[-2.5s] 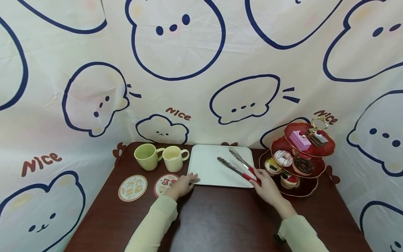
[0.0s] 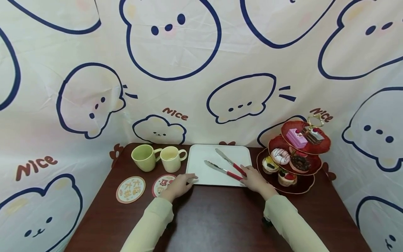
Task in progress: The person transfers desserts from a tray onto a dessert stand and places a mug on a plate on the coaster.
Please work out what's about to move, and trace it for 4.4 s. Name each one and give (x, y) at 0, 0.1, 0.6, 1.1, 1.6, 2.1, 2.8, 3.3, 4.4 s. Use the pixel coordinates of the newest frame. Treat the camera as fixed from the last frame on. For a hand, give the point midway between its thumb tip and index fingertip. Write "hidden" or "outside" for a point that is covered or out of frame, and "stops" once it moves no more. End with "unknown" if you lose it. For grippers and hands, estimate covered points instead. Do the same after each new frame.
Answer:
red-rimmed round coaster: (163, 185) (163, 185) (163, 185) (163, 185) (168, 189) (173, 196) (183, 200) (193, 202) (212, 207)
left hand: (191, 181) (190, 180) (172, 180) (158, 182) (159, 183) (161, 189) (171, 195) (179, 199) (197, 204)
right hand: (237, 173) (237, 172) (216, 186) (198, 197) (189, 199) (190, 201) (199, 202) (201, 202) (216, 200)

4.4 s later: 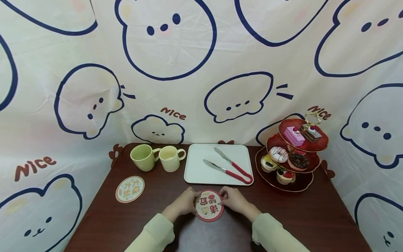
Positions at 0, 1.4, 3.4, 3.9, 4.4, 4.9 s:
red-rimmed round coaster: (209, 206) (235, 205) (291, 210) (297, 211) (304, 213) (308, 214)
left hand: (196, 203) (195, 191) (164, 169) (159, 163) (161, 158) (163, 155)
right hand: (215, 199) (241, 200) (299, 209) (307, 208) (313, 207) (314, 208)

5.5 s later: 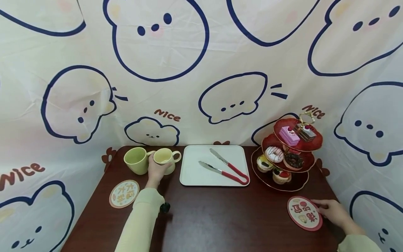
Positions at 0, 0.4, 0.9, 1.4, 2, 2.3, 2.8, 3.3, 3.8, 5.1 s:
pale yellow mug: (164, 161) (165, 162) (165, 163) (163, 161) (165, 162) (170, 162) (179, 167) (190, 171) (204, 177) (222, 188)
left hand: (159, 158) (160, 159) (160, 159) (159, 158) (160, 158) (165, 159) (174, 163) (186, 167) (200, 172) (218, 185)
right hand: (310, 207) (311, 207) (309, 207) (304, 201) (288, 191) (281, 184) (266, 183) (253, 182) (244, 183) (233, 197)

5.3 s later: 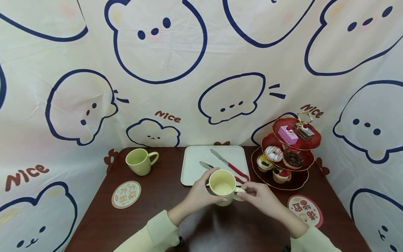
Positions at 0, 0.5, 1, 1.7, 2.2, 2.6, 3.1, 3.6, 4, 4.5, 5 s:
pale yellow mug: (223, 187) (224, 184) (235, 178) (257, 178) (275, 181) (291, 184) (303, 188) (307, 195) (308, 200) (310, 202) (311, 203)
left hand: (219, 183) (217, 178) (205, 173) (175, 172) (162, 172) (147, 172) (134, 179) (128, 186) (123, 191) stops
right hand: (234, 194) (235, 190) (247, 184) (270, 185) (288, 190) (305, 193) (317, 199) (321, 206) (322, 210) (323, 214) (323, 214)

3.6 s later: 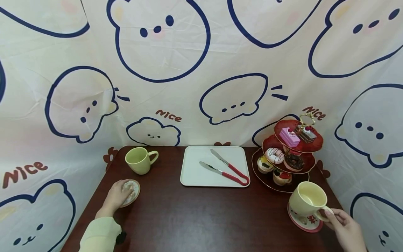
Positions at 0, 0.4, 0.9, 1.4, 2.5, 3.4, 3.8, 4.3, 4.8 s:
pale yellow mug: (309, 199) (309, 203) (311, 205) stops
orange-rimmed round coaster: (127, 193) (127, 193) (127, 193) (127, 193) (127, 195) (130, 197) (133, 199) (136, 200) (142, 200)
left hand: (127, 185) (122, 190) (121, 191) (120, 191) (121, 192) (125, 193) (126, 194) (129, 194) (136, 194)
right hand: (322, 209) (322, 213) (323, 217) (323, 217) unknown

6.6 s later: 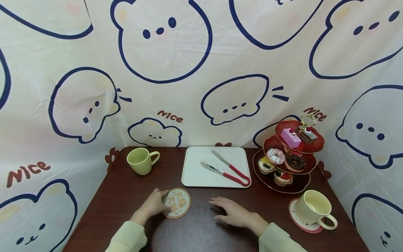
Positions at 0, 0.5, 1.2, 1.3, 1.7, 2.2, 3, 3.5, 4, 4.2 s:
orange-rimmed round coaster: (176, 203) (186, 206) (200, 212) (202, 213) (206, 214) (209, 214) (219, 213) (222, 212) (229, 212) (233, 211)
left hand: (166, 200) (174, 204) (188, 208) (190, 209) (194, 212) (198, 213) (206, 210) (203, 203) (193, 193) (188, 191)
right hand: (207, 209) (204, 211) (207, 215) (207, 214) (211, 213) (213, 210) (222, 206) (226, 206) (233, 207) (238, 207)

